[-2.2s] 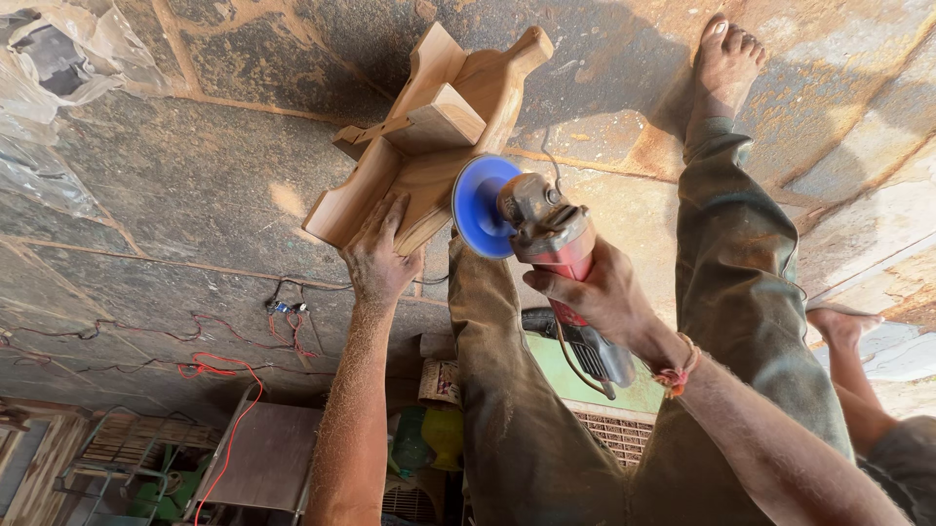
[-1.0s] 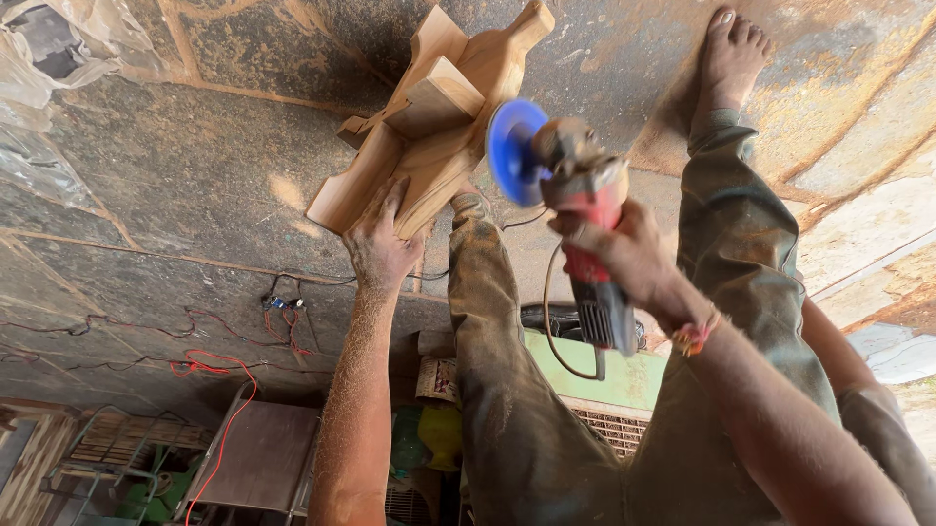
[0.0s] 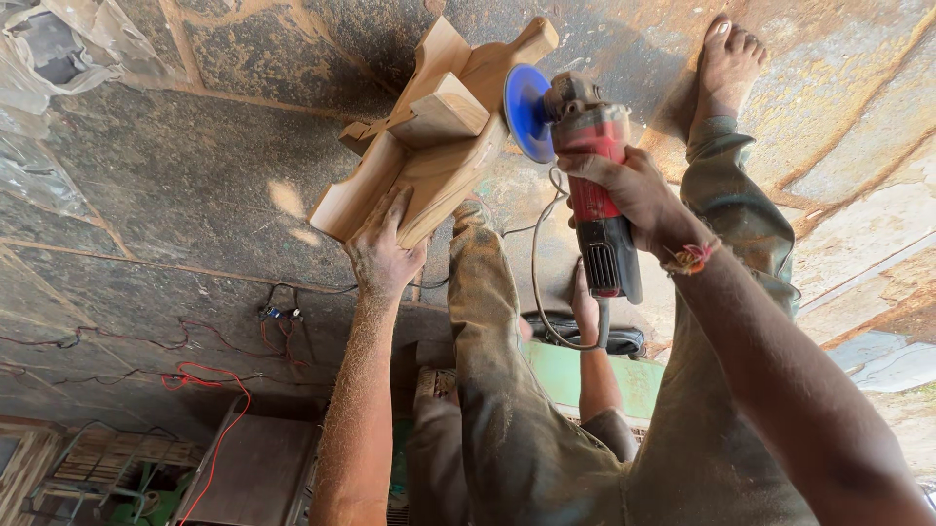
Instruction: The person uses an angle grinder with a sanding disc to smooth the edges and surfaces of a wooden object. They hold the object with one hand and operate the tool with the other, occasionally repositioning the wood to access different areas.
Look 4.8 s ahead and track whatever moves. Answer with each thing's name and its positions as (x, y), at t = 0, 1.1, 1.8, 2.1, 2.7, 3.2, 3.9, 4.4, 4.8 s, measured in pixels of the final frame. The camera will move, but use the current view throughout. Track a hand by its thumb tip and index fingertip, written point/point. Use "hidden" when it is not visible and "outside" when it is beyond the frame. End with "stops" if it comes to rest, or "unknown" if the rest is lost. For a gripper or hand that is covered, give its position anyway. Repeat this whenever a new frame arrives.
red angle grinder with blue disc: (591, 172) (713, 198) (691, 125) (678, 112) (676, 104) (663, 103) (607, 135) (777, 133) (805, 42)
small round wooden stool: (434, 131) (376, 64) (343, 164) (322, 227) (290, 328) stops
left hand: (421, 230)/(404, 184) (366, 84)/(337, 47) unknown
right hand: (569, 168)/(567, 164) (690, 191)/(686, 190) (675, 117)/(668, 117) (661, 100)/(656, 98) (659, 96)/(652, 95) (641, 111)/(635, 101) (593, 128)/(584, 118) (699, 202)/(704, 175) unknown

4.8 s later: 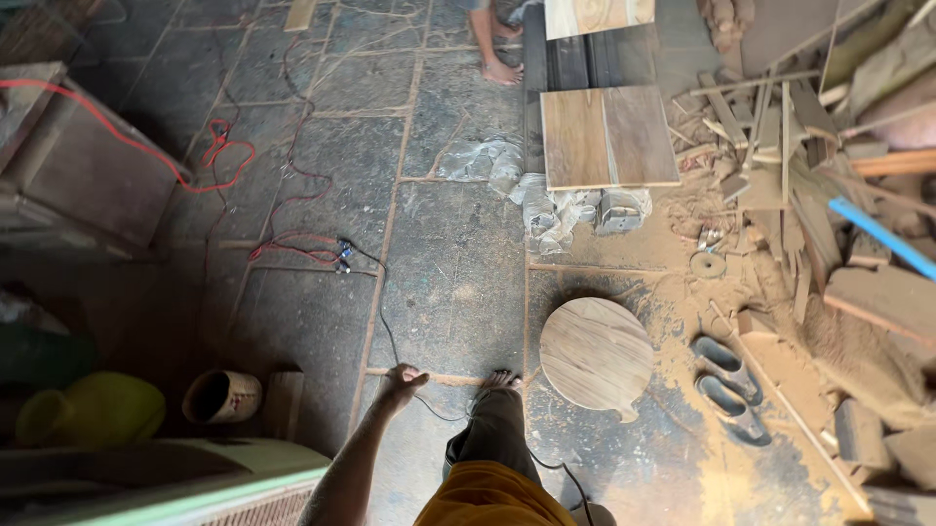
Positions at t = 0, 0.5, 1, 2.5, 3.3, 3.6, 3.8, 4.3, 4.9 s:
red angle grinder with blue disc: (779, 503) (855, 474) (780, 514) outside (745, 464) (756, 493) (751, 486) (736, 469) (712, 449)
left hand: (433, 371)/(419, 369) (418, 507)/(403, 517) (417, 496)/(409, 500) outside (420, 500)/(416, 504) (402, 467)/(398, 472) (407, 448)/(404, 449) (409, 475)/(406, 480) (413, 520)/outside

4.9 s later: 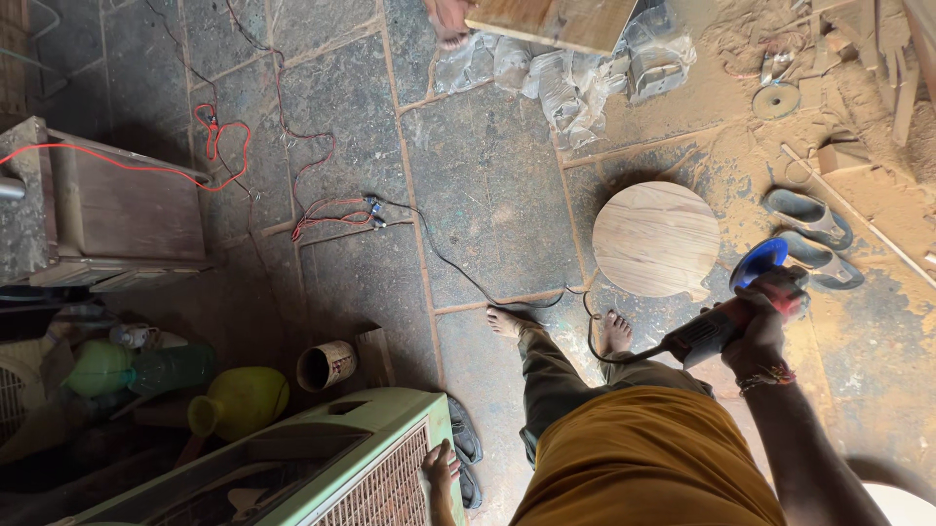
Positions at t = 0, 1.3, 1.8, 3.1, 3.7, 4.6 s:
left hand: (447, 430)/(447, 435) (449, 435)/(447, 441) (448, 429)/(448, 437) (445, 426)/(443, 428) (459, 412)/(455, 415) (465, 414)/(461, 418)
right hand: (741, 291)/(744, 287) (729, 298)/(736, 299) (728, 295)/(738, 297) (731, 288)/(726, 288) (738, 301)/(729, 303) (732, 297)/(722, 294)

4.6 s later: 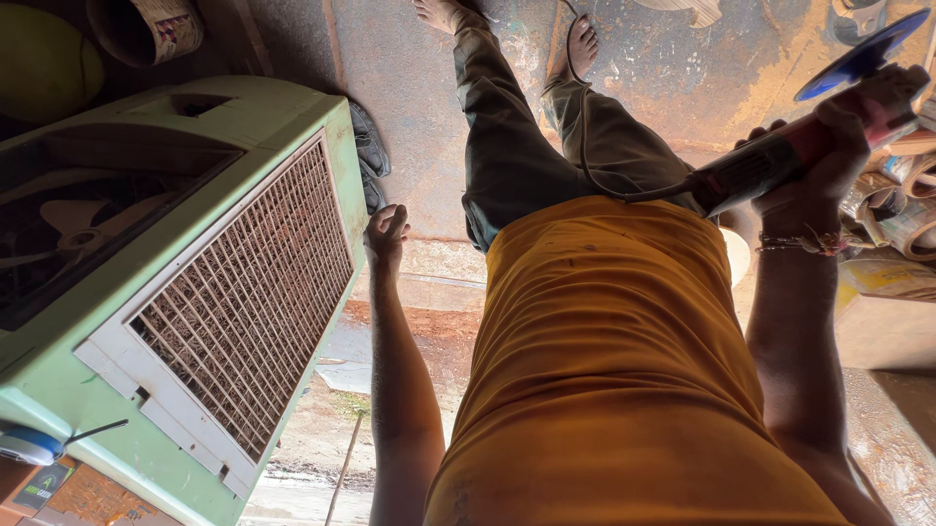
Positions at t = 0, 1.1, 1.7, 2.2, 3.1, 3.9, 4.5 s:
red angle grinder with blue disc: (812, 139) (809, 128) (806, 119) (788, 127) (773, 117) (754, 117) (745, 138)
left hand: (402, 208)/(396, 207) (398, 206)/(392, 206) (401, 210)/(396, 209) (401, 210)/(395, 209) (392, 201)/(385, 205) (386, 202)/(378, 207) (385, 194)/(373, 198)
right hand: (826, 113)/(801, 102) (826, 102)/(802, 97) (827, 90)/(799, 87) (811, 93)/(799, 83) (793, 89)/(806, 74) (781, 83)/(790, 68) (771, 106)/(779, 94)

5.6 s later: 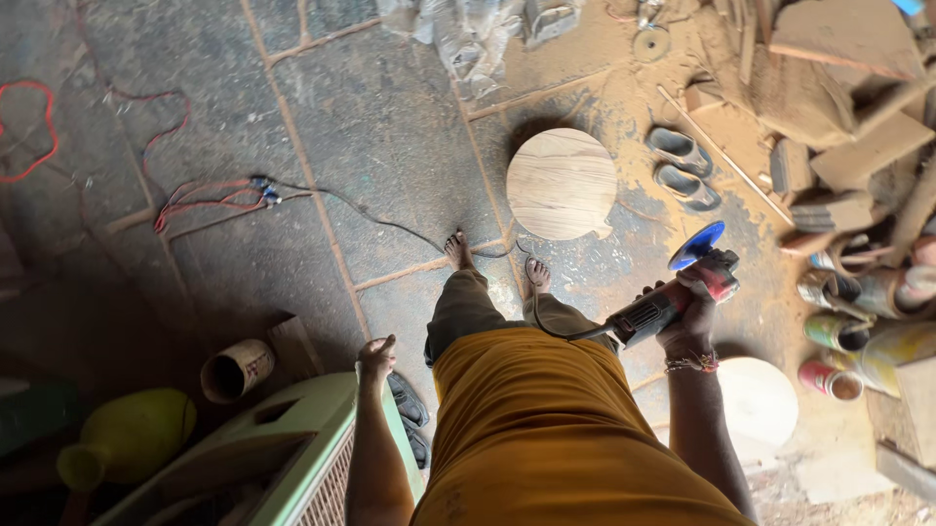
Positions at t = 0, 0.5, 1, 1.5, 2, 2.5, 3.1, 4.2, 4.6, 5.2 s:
red angle grinder with blue disc: (676, 297) (630, 416) (597, 436) (598, 412) (631, 478) outside outside hidden hidden hidden
left hand: (395, 332)/(390, 337) (378, 260)/(366, 260) (383, 246)/(371, 245) (346, 280)/(339, 285) (388, 251)/(369, 247) (513, 283)/(488, 278) (506, 302)/(482, 299) (345, 211)/(335, 219) (361, 212)/(361, 202) (397, 222)/(382, 220)
right hand: (682, 280)/(675, 274) (645, 398)/(643, 393) (624, 423)/(612, 422) (615, 401)/(606, 397) (649, 474)/(624, 449) outside outside unknown

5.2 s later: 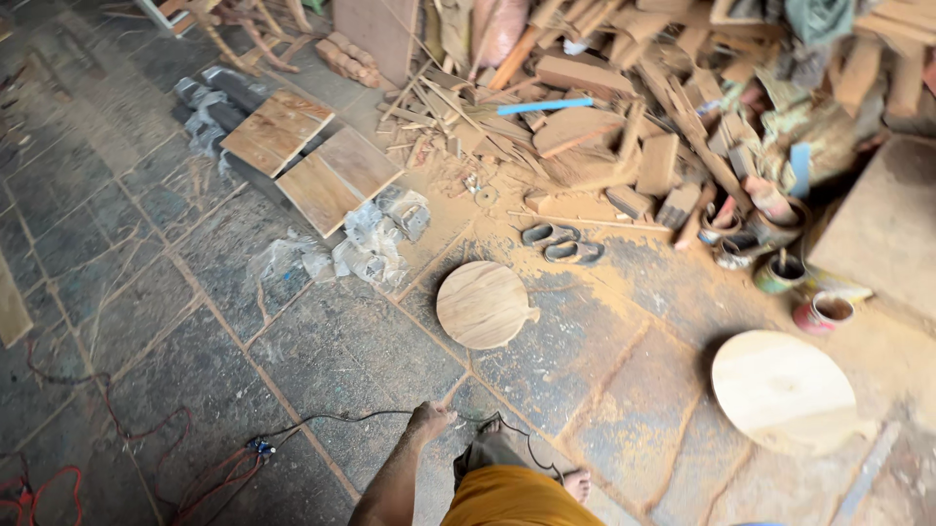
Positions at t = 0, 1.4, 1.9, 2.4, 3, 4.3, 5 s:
red angle grinder with blue disc: hidden (662, 486) (659, 460) (652, 465) (636, 459) (627, 514) (632, 505)
pale round wooden stool with dark legs: (784, 392) (784, 392) (784, 392) (722, 392) (663, 393) (578, 378) (580, 380)
left hand: (460, 413)/(448, 417) (630, 381)/(618, 372) unknown

